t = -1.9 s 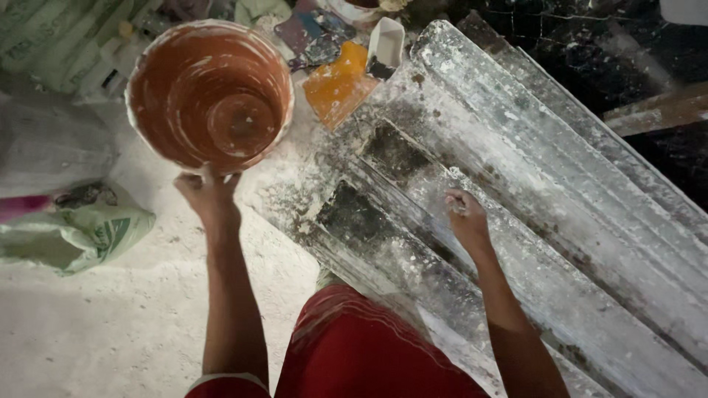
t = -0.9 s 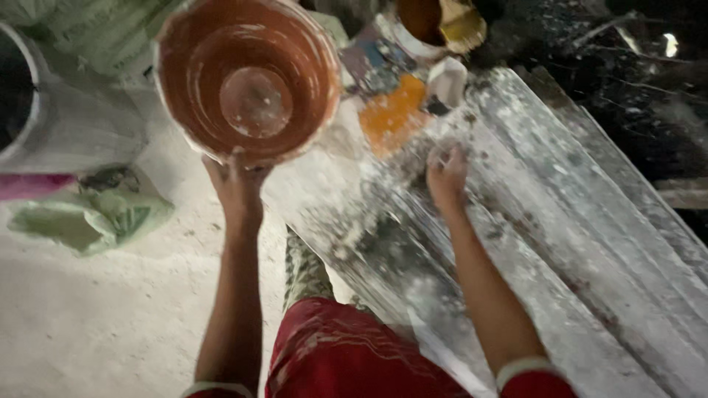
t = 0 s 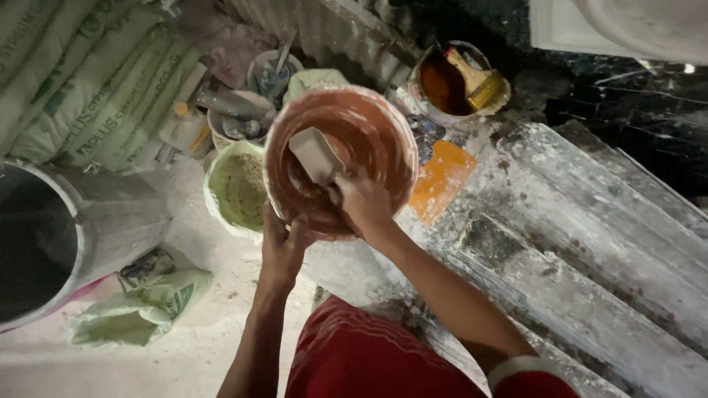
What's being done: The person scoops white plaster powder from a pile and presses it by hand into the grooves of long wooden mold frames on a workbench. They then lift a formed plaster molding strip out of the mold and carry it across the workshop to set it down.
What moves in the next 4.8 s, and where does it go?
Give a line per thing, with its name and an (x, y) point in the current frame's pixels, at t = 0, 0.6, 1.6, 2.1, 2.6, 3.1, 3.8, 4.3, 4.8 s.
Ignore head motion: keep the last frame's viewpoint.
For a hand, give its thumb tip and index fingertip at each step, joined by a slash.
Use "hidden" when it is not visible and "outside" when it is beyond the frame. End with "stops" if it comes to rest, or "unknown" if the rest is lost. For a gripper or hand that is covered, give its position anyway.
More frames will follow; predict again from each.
orange plastic bucket: (342, 160) (308, 88) (335, 97) stops
small white plastic scoop: (316, 155) (311, 105) (334, 112) stops
long gray cornice mold: (581, 315) (581, 315) (581, 315) (581, 315) (621, 321) (597, 332) (614, 340) (609, 326) (601, 325)
left hand: (301, 215)/(281, 189) (301, 115)/(298, 113) (355, 199)/(352, 196) (465, 245)/(462, 228) (447, 224)/(435, 216) (469, 233)/(445, 234) (468, 242)/(459, 254) (438, 242)/(430, 242) (434, 247)/(431, 245)
right hand: (332, 187)/(336, 178) (465, 231)/(467, 223) (494, 266)/(500, 266) (507, 232)/(506, 217) (492, 214)/(492, 214) (496, 207)/(494, 210) (493, 216)/(485, 214) (464, 211)/(462, 203) (468, 223)/(467, 205)

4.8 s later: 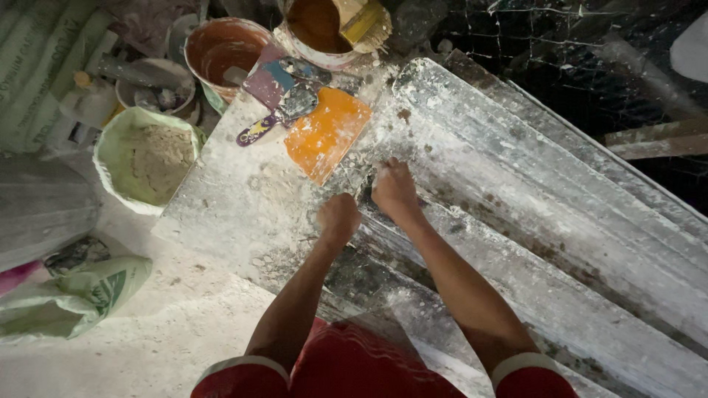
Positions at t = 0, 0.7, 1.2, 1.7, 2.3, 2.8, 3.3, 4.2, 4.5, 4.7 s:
long gray cornice mold: (525, 282) (527, 291) (526, 293) (527, 293) (526, 292) (529, 297) (531, 297) (558, 312) (568, 308) (564, 301)
left hand: (349, 211)/(348, 210) (350, 212)/(347, 210) (348, 211)/(347, 209) (347, 211)/(345, 211) (352, 206)/(345, 210) (359, 220)/(356, 200) (359, 209)/(354, 200) (548, 266)/(554, 244) (544, 273)/(533, 249) (539, 269)/(530, 244)
right hand: (380, 185)/(378, 166) (378, 187)/(379, 167) (376, 183)/(379, 166) (370, 180)/(377, 168) (367, 182)/(375, 165) (440, 208)/(445, 199) (443, 205)/(447, 197) (591, 317)/(609, 311) (603, 297)/(615, 284) (597, 288)/(598, 280)

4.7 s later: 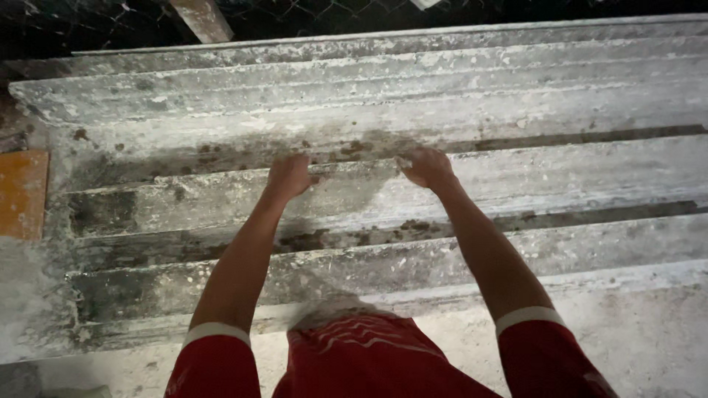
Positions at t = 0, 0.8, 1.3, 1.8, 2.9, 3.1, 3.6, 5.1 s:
long gray cornice mold: (382, 191) (383, 193) (383, 193) (378, 194) (379, 197) (378, 199) (381, 199) (381, 128)
left hand: (327, 180)/(309, 165) (322, 175)/(305, 164) (324, 170)/(309, 167) (323, 168)/(309, 167) (322, 174)/(308, 159) (322, 177)/(306, 171) (321, 178)/(305, 179) (298, 106)/(281, 102)
right hand: (391, 160)/(399, 152) (398, 157)/(405, 154) (401, 157)/(406, 155) (407, 156)/(413, 155) (415, 163)/(419, 159) (455, 164)/(461, 162) (472, 153)/(474, 154) (491, 83)/(505, 93)

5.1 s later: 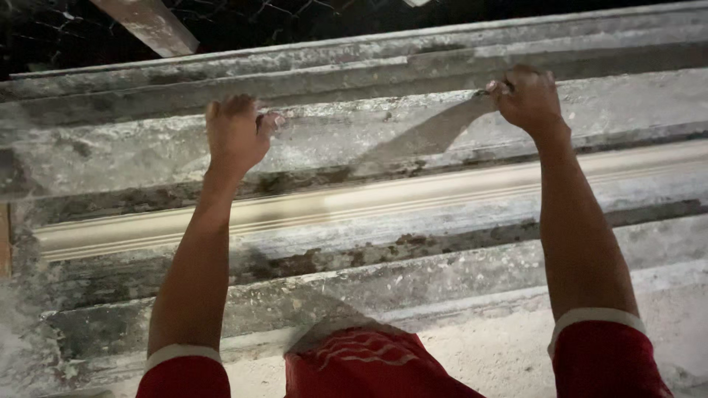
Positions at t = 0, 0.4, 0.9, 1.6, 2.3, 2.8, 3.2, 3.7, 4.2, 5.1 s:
long gray cornice mold: (371, 127) (358, 121) (361, 122) (465, 105) stops
long white plaster molding strip: (371, 200) (371, 200) (371, 200) (371, 200) (371, 200) (371, 200) (371, 200) (469, 187) (450, 188) (446, 199)
left hand: (279, 117)/(259, 113) (276, 110)/(259, 102) (287, 106)/(264, 89) (322, 158)/(312, 140) (327, 205)/(318, 199) (328, 192)/(310, 182) (333, 190)/(308, 181) (265, 181)/(219, 187) (276, 179)/(219, 185) (250, 219)/(213, 235)
right hand: (488, 81)/(504, 90) (470, 77)/(480, 80) (468, 75)/(476, 74) (428, 187)/(431, 188) (446, 212)/(448, 213) (514, 186)/(534, 171) (518, 193)/(537, 177) (536, 152)/(570, 142) (539, 147)/(592, 142) (560, 179)/(609, 179)

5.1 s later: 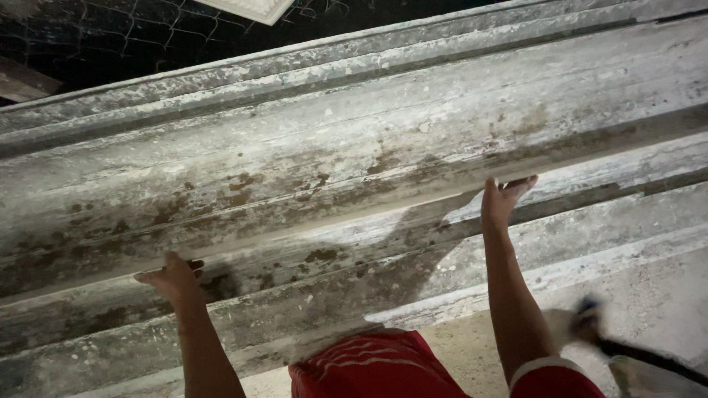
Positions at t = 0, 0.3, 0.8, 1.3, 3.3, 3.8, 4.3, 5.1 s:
long white plaster molding strip: (343, 216) (346, 224) (364, 211) (371, 216) (529, 152) (552, 215) (577, 286) (623, 266)
left hand: (169, 253)/(133, 274) (171, 260)/(141, 275) (160, 257)/(121, 280) (143, 277)/(108, 289) unknown
right hand: (491, 179)/(539, 173) (530, 171)/(569, 168) (578, 161)/(589, 150) (615, 155)/(626, 145) (451, 361)/(447, 362) (462, 379)/(453, 370) outside outside

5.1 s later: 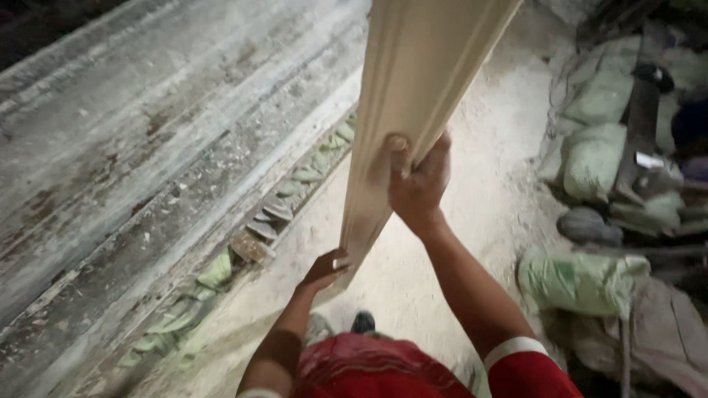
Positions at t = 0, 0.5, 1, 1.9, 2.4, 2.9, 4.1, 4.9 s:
long white plaster molding strip: (404, 111) (448, 169) outside outside hidden hidden hidden hidden
left hand: (353, 267)/(347, 255) (364, 265)/(365, 261) (411, 372)/(406, 364) outside outside outside unknown
right hand: (400, 144)/(424, 120) (425, 186)/(454, 175) outside unknown

